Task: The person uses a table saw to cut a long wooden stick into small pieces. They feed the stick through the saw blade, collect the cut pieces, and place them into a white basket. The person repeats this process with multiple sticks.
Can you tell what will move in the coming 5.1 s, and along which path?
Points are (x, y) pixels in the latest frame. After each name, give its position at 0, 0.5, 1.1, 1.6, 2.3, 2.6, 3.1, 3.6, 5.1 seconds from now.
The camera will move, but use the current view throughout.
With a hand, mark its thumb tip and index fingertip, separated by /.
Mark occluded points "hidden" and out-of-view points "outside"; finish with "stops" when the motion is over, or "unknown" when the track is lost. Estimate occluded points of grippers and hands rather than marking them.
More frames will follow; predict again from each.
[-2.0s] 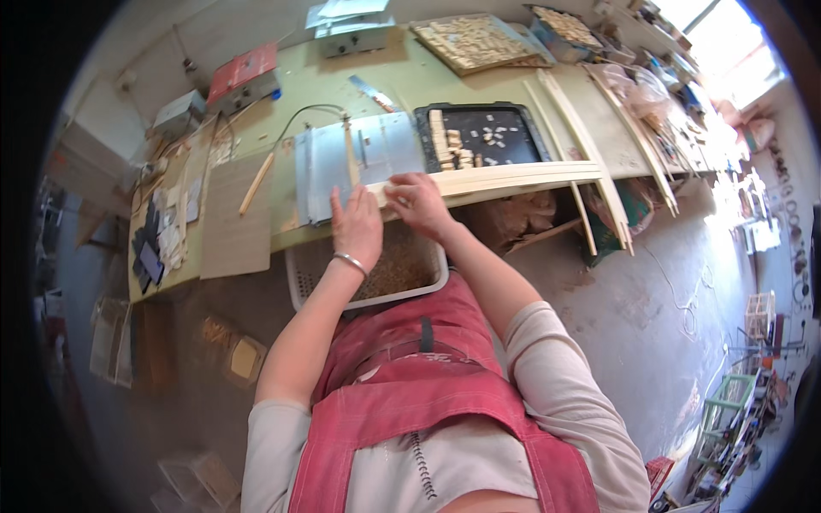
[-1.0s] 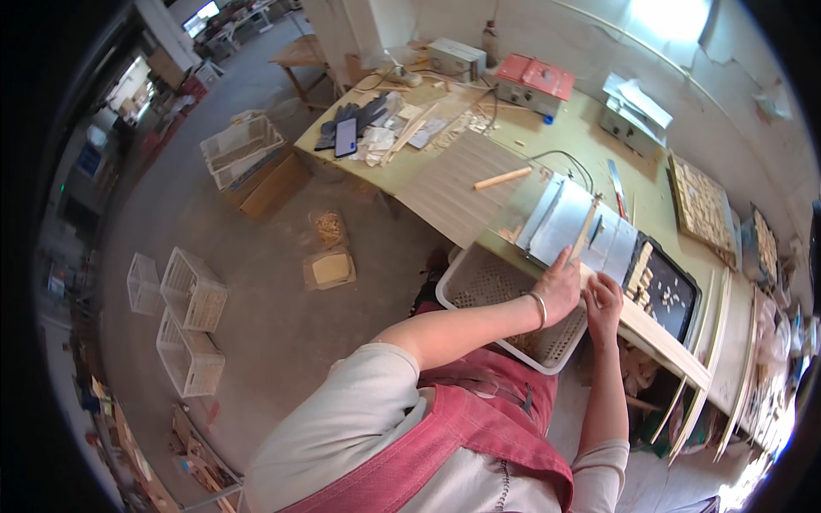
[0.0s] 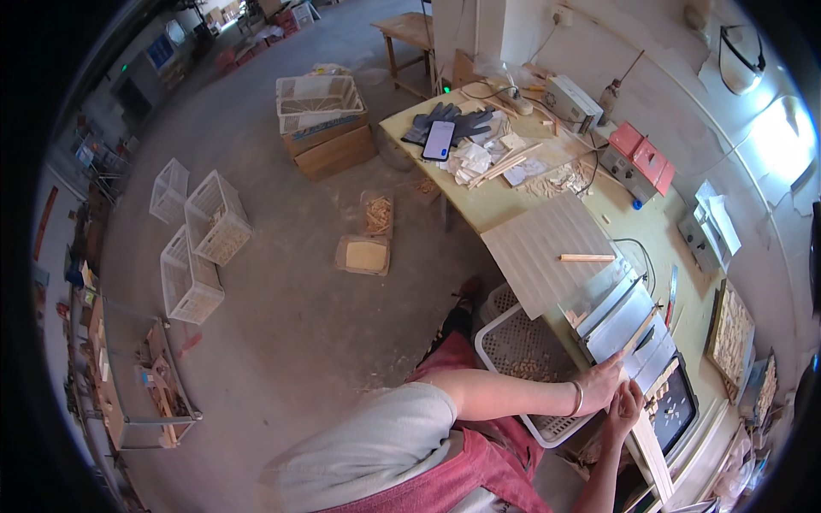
left hand: (601, 394)/(604, 381) (598, 382)/(605, 368) (589, 373)/(605, 364) outside outside unknown
right hand: (616, 394)/(624, 383) (607, 389)/(616, 380) (602, 376)/(610, 369) (602, 374)/(608, 366) (601, 374)/(609, 366) (603, 376)/(611, 368) stops

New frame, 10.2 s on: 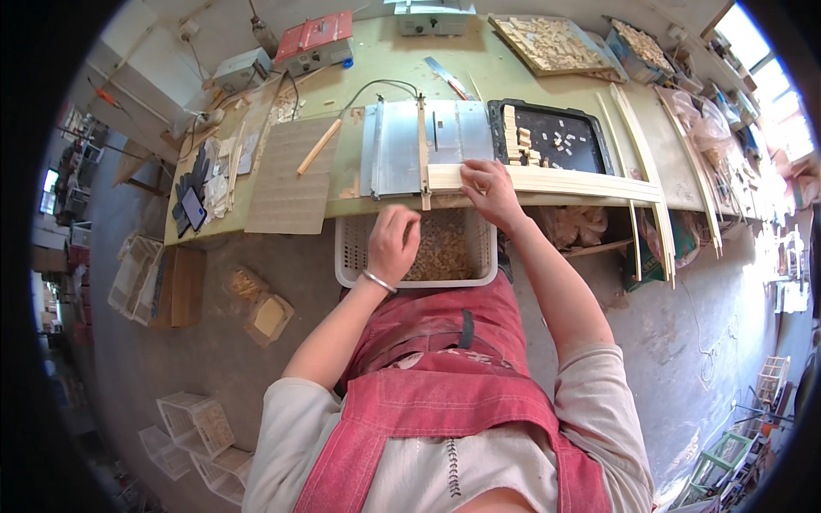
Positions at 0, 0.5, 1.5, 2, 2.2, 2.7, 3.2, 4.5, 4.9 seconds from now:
bundle of long pale wooden sticks: (549, 181) (548, 182) (547, 180) (547, 175) (545, 169) (545, 167) (544, 156) (543, 140) (550, 163)
left hand: (416, 224)/(414, 211) (407, 216)/(388, 209) (392, 218)/(379, 201) (414, 177)/(411, 166) (428, 177)/(423, 158) (430, 175)/(427, 155) (430, 167)/(428, 148) (430, 157)/(425, 137) (426, 178)/(422, 166)
right hand: (463, 189)/(461, 172) (472, 190)/(469, 173) (467, 189)/(464, 171) (465, 184)/(463, 168) (463, 182)/(461, 165) (462, 176)/(460, 160) (461, 168)/(460, 152) (460, 149)/(458, 135) (464, 173)/(461, 157)

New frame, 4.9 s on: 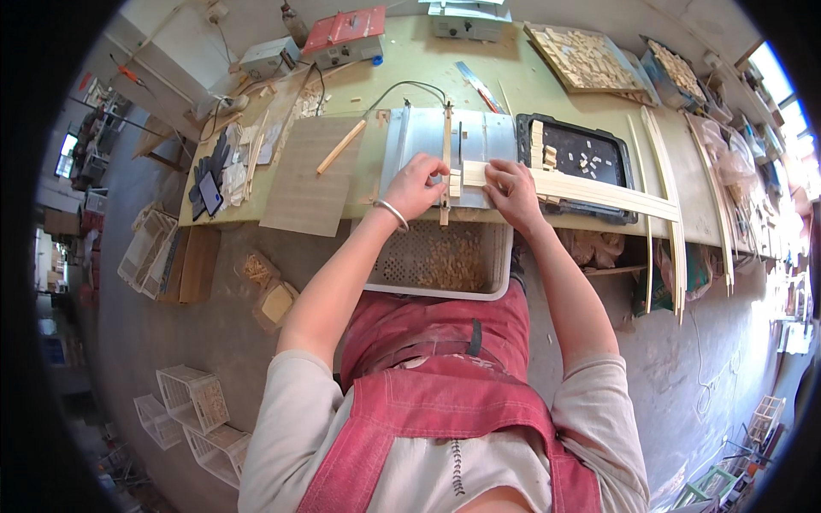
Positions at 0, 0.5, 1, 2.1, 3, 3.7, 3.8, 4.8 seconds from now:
left hand: (447, 189)/(445, 177) (452, 201)/(450, 188) (452, 195)/(450, 180) (457, 203)/(454, 184) (447, 191)/(443, 172) (451, 195)/(447, 176) (449, 195)/(446, 176) (452, 179)/(448, 160)
right hand: (487, 187)/(486, 171) (488, 193)/(488, 176) (486, 193)/(486, 177) (486, 194)/(485, 177) (473, 203)/(474, 185) (472, 198)/(473, 178) (471, 198)/(472, 178) (485, 181)/(487, 164)

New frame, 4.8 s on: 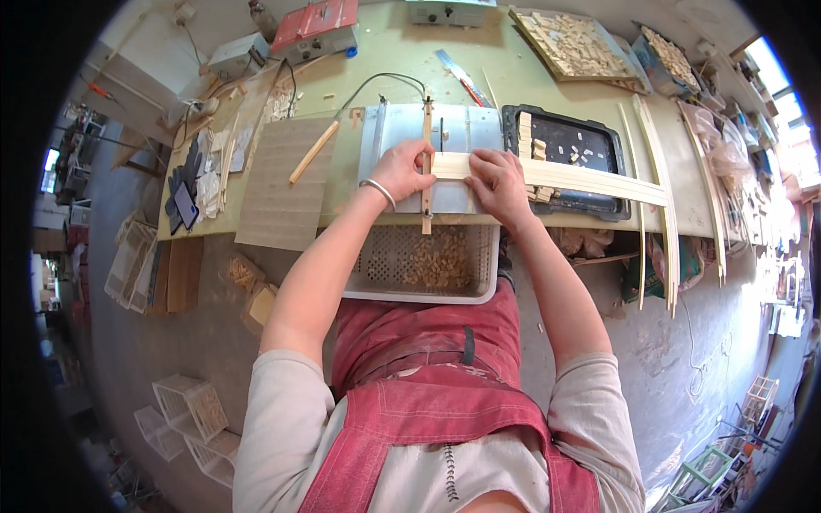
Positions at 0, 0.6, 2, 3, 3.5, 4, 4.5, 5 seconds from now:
bundle of long pale wooden sticks: (554, 174) (551, 157) (565, 196) (555, 194) (555, 191) (554, 190) (555, 187) (555, 176)
left hand: (433, 179)/(428, 158) (434, 160)/(430, 139) (446, 211)/(446, 191) (432, 202)/(423, 170) (432, 207)/(427, 179) (426, 195)/(425, 169) (433, 191)/(429, 171) (431, 180)/(427, 158)
right hand: (469, 180)/(471, 162) (469, 161)/(471, 145) (471, 197)/(473, 179) (459, 198)/(460, 179) (459, 197)/(459, 176) (458, 195)/(458, 175) (457, 192)/(457, 172) (457, 181)/(457, 163)

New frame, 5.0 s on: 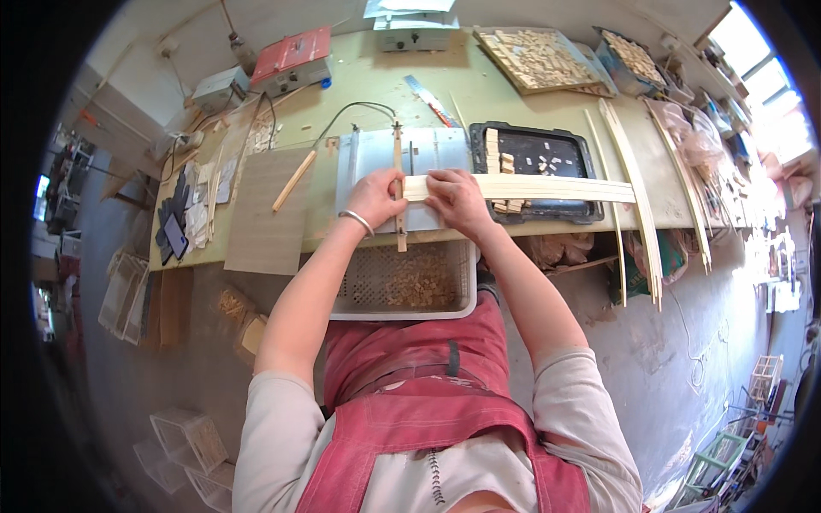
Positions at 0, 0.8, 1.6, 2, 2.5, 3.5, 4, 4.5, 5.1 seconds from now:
bundle of long pale wooden sticks: (522, 186) (517, 170) (524, 207) (521, 206) (519, 201) (516, 177) (519, 166) (525, 204) (515, 196)
left hand: (404, 201)/(400, 181) (405, 185)/(401, 165) (404, 216)/(402, 204) (408, 215)/(404, 193) (405, 217)/(402, 194) (404, 193)/(400, 171) (403, 183)/(399, 161) (404, 217)/(401, 209) (406, 211)/(401, 187)
right hand: (428, 201)/(428, 183) (429, 184)/(427, 166) (432, 226)/(429, 205) (423, 219)/(423, 198) (449, 214)/(450, 195) (446, 190)/(448, 174) (443, 177)/(446, 162) (448, 217)/(449, 199) (438, 211)/(439, 193)

